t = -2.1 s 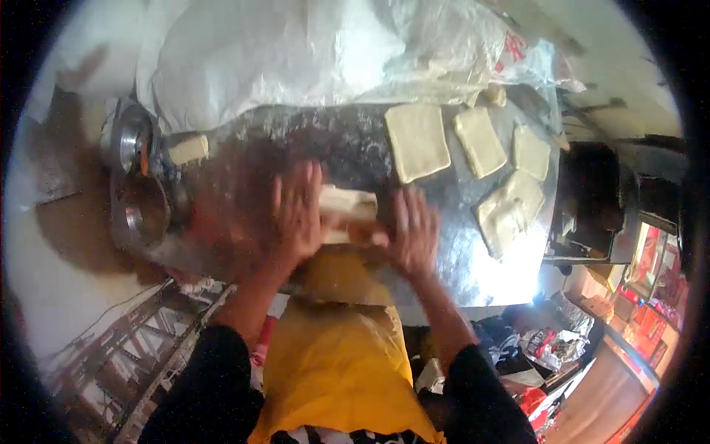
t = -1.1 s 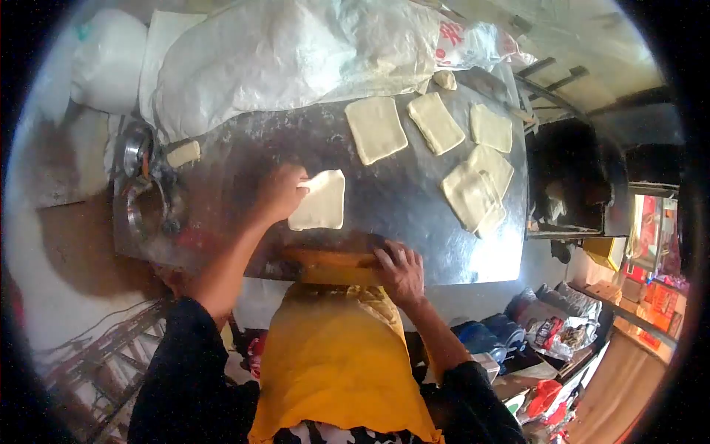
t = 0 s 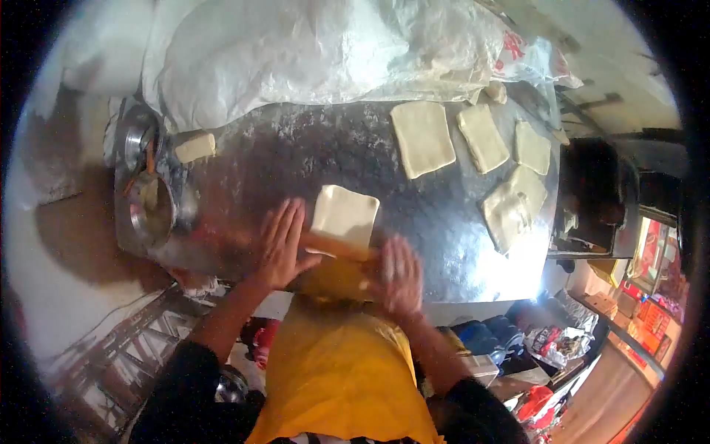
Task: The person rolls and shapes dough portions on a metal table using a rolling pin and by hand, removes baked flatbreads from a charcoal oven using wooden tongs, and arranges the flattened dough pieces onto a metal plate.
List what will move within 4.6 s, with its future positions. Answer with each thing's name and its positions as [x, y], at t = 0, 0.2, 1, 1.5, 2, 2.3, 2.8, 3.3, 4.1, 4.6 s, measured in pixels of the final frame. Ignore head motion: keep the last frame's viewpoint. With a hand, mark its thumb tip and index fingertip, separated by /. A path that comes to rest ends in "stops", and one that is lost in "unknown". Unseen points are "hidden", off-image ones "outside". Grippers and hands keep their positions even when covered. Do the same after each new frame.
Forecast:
wooden rolling pin: [338, 249] [357, 194] [340, 266] [456, 274] [408, 286] [407, 286] [419, 283] [458, 242] hidden hidden
square dough sheet: [344, 220] [344, 220] [344, 220] [344, 220] [344, 220] [344, 220] [354, 243] [388, 164] hidden hidden
left hand: [317, 252]/[302, 206] [333, 164]/[320, 123] [322, 294]/[310, 252] [375, 276]/[383, 232] [376, 221]/[384, 181] [377, 258]/[394, 228] [358, 226]/[355, 220] [405, 202]/[415, 183] [537, 235]/[544, 227] [526, 226]/[535, 216]
right hand: [365, 277]/[389, 242] [390, 185]/[421, 152] [370, 299]/[379, 269] [446, 321]/[461, 311] [399, 331]/[415, 322] [388, 329]/[402, 322] [401, 323]/[410, 324] [459, 331]/[473, 320] [492, 377]/[487, 374] [551, 345]/[545, 343]

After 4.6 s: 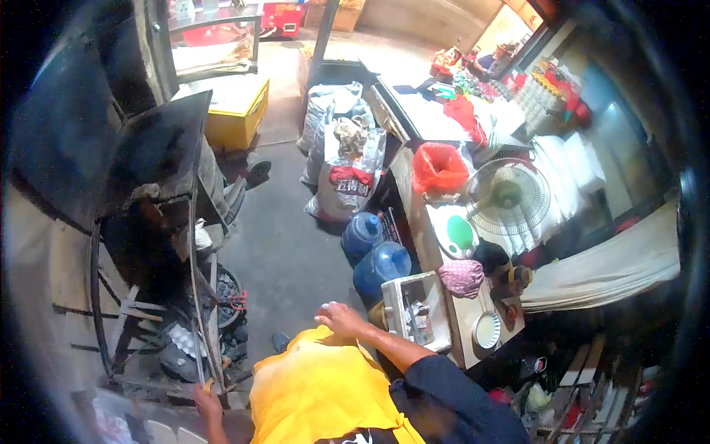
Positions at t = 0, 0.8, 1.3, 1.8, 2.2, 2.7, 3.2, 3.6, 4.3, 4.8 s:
wooden tongs: [207, 386] [182, 365] [220, 152] [349, 230] [287, 206] [213, 171] [232, 168] [232, 126] [192, 111] [191, 107]
black metal oven lid: [158, 150] [158, 150] [158, 150] [159, 165] [162, 161] [157, 180] [145, 221] [145, 239] stops
left hand: [212, 397]/[199, 387] [162, 359]/[159, 365] [235, 175]/[228, 175] [150, 191]/[145, 184] [149, 192]/[147, 194] [144, 229]/[143, 231] [143, 286]/[141, 291] [163, 329]/[164, 337] [269, 273]/[272, 273] [260, 229]/[266, 233]
right hand: [317, 320]/[321, 317] [289, 208]/[291, 210] [216, 154]/[212, 176] [343, 250]/[355, 240] [278, 216]/[302, 220] [212, 176]/[229, 180] [231, 174]/[240, 179] [238, 128]/[240, 131] [195, 112]/[201, 111] [200, 105]/[203, 107]

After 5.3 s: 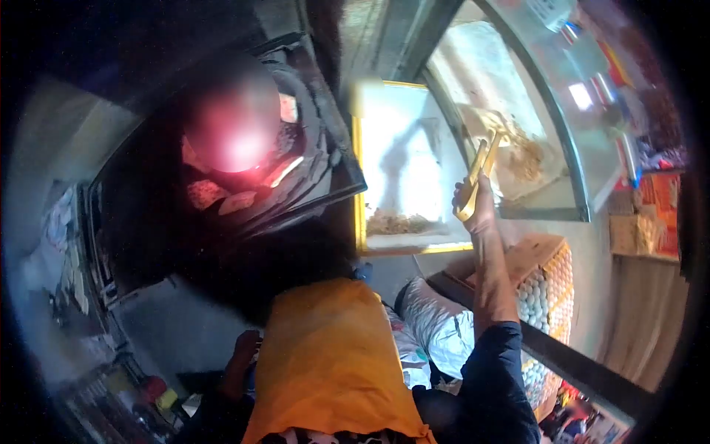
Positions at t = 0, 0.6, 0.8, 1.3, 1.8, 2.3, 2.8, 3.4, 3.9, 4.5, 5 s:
wooden tongs: [478, 174] [308, 169] [301, 163] [356, 162] [436, 186] [305, 112] [308, 136] [349, 188] [248, 193] [491, 136] [251, 217]
baked square flatbread: [285, 171] [285, 171] [291, 173] [325, 161] [518, 128] [518, 128] hidden hidden hidden hidden hidden
baked square flatbread: [236, 203] [236, 203] [236, 203] [236, 203] [236, 203] [236, 203] [236, 203] [236, 203] [231, 200] [504, 109] hidden
left hand: [256, 333]/[257, 332] [247, 348]/[250, 349] [253, 345]/[253, 342] [267, 339]/[271, 338] [269, 319]/[271, 318] [257, 345]/[261, 340] [257, 333]/[262, 331] [270, 314]/[273, 313] [271, 336]/[269, 331] [275, 292]/[279, 294] [262, 316]/[266, 314]
right hand: [478, 173]/[461, 180] [338, 169]/[324, 147] [327, 157]/[313, 137] [391, 173]/[380, 148] [440, 223]/[460, 191] [318, 131]/[331, 109] [322, 161]/[331, 147] [368, 226]/[381, 197] [267, 197]/[262, 183] [502, 171]/[522, 142] [265, 227]/[281, 245]

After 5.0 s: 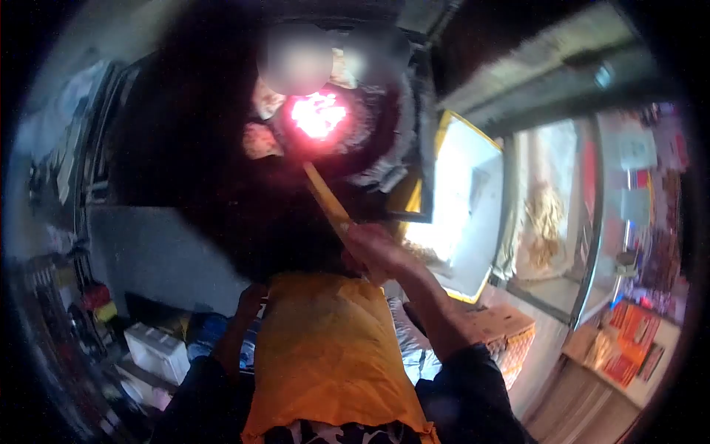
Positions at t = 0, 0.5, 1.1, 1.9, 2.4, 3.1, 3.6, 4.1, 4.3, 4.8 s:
wooden tongs: [331, 206] [277, 178] [507, 238] [362, 82] [364, 81] [411, 117] [349, 74] [403, 173] [473, 247] [417, 194]
baked square flatbread: [261, 141] [258, 135] [552, 190] hidden hidden hidden hidden hidden hidden hidden
baked square flatbread: [346, 68] [346, 68] [346, 68] [346, 68] [346, 68] [346, 68] [346, 62] [381, 128] [462, 190] hidden
left hand: [263, 288]/[265, 286] [246, 320]/[247, 313] [286, 277]/[286, 279] [228, 314]/[233, 313] [232, 310]/[236, 308] [254, 285]/[258, 290] [237, 314]/[241, 312] [247, 287]/[251, 285] [269, 281]/[273, 284] [272, 295]/[272, 299]
right hand: [345, 226]/[347, 247] [280, 171]/[274, 184] [506, 240]/[487, 243] [360, 100]/[373, 96] [362, 92]/[370, 90] [413, 141]/[421, 131] [356, 81]/[352, 70] [405, 191]/[403, 188] [474, 255]/[464, 253] [424, 227]/[429, 208]

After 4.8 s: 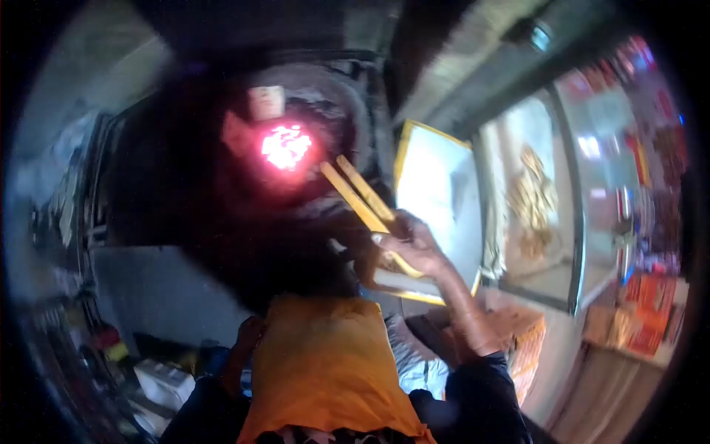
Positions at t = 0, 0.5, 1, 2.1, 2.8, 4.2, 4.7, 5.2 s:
wooden tongs: [367, 206] [286, 84] [297, 135] [266, 189] [263, 126] [353, 343] [300, 313] [288, 328]
black metal oven lid: [161, 166] [161, 166] [161, 166] [161, 166] [161, 166] [161, 166] [156, 167] [177, 159]
baked square flatbread: [266, 102] [266, 102] [277, 121] hidden hidden hidden hidden hidden
left hand: [263, 321]/[264, 325] [239, 342]/[244, 341] [235, 323]/[240, 321] [246, 318]/[251, 319] [229, 333]/[232, 328] [183, 301]/[180, 295] [102, 196]/[101, 199] [110, 176]/[115, 181]
right hand: [376, 236]/[384, 218] [298, 83]/[306, 72] [314, 154]/[328, 151] [290, 206]/[306, 199] [258, 136]/[264, 125] [347, 354]/[343, 352] [298, 335]/[304, 333] [280, 339]/[285, 339]

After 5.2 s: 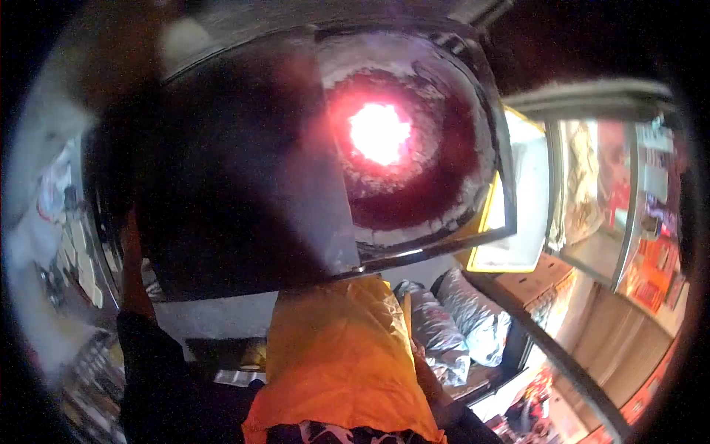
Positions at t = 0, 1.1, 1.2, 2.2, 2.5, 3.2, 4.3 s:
wooden tongs: [407, 322] [438, 314] [414, 310] [155, 376] [122, 354] [52, 287] [42, 300]
black metal oven lid: [238, 172] [405, 156] [391, 140] stops
square dough sheet: hidden hidden hidden [88, 286] [88, 286] [88, 286] [67, 305]
left hand: [133, 217]/[140, 216] [284, 204]/[268, 189] [314, 276]/[303, 257] [172, 366]/[165, 357] [137, 350]/[130, 343] [64, 285]/[56, 283] [65, 311]/[65, 301]
right hand: [406, 335]/[403, 332] [430, 323]/[427, 319] [414, 318]/[414, 307] [236, 350]/[242, 344] [199, 328]/[207, 324] [176, 334]/[184, 332] [108, 316]/[118, 306]

